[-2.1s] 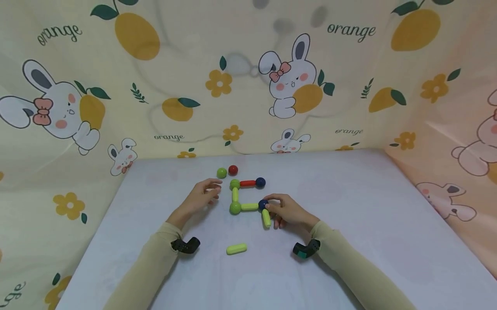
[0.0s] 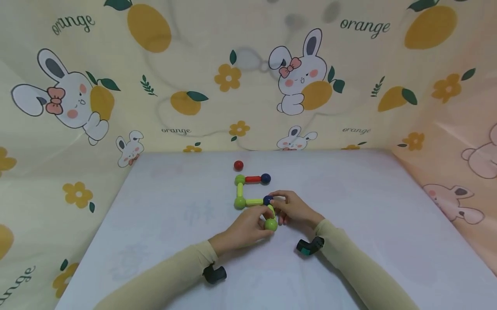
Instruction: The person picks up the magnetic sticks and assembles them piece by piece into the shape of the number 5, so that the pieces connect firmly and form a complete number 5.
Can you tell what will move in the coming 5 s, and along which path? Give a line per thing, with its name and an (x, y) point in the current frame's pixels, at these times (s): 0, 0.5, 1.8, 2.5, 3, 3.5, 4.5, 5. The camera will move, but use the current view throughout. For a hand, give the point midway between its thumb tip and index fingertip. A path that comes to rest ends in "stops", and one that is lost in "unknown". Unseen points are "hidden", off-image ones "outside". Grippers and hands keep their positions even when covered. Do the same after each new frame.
lime green magnetic stick: (241, 243) (241, 243) (241, 243) (241, 243) (250, 231) (257, 229) stops
left hand: (277, 226) (281, 228) (243, 232) (247, 241) (257, 231) (264, 230) (238, 162) (247, 163)
right hand: (273, 200) (273, 199) (278, 202) (276, 227) stops

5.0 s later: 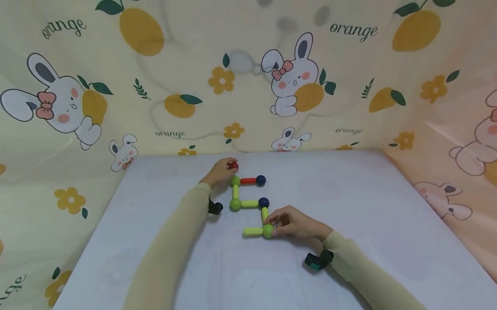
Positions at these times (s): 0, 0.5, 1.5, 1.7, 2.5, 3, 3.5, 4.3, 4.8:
red magnetic ball: (234, 166) (231, 169) (220, 174) (218, 178) (219, 189) (228, 206) (234, 228) (237, 232) (237, 232)
left hand: (242, 165) (238, 168) (228, 172) (226, 176) (228, 187) (236, 205) (243, 226) (245, 231) (245, 230)

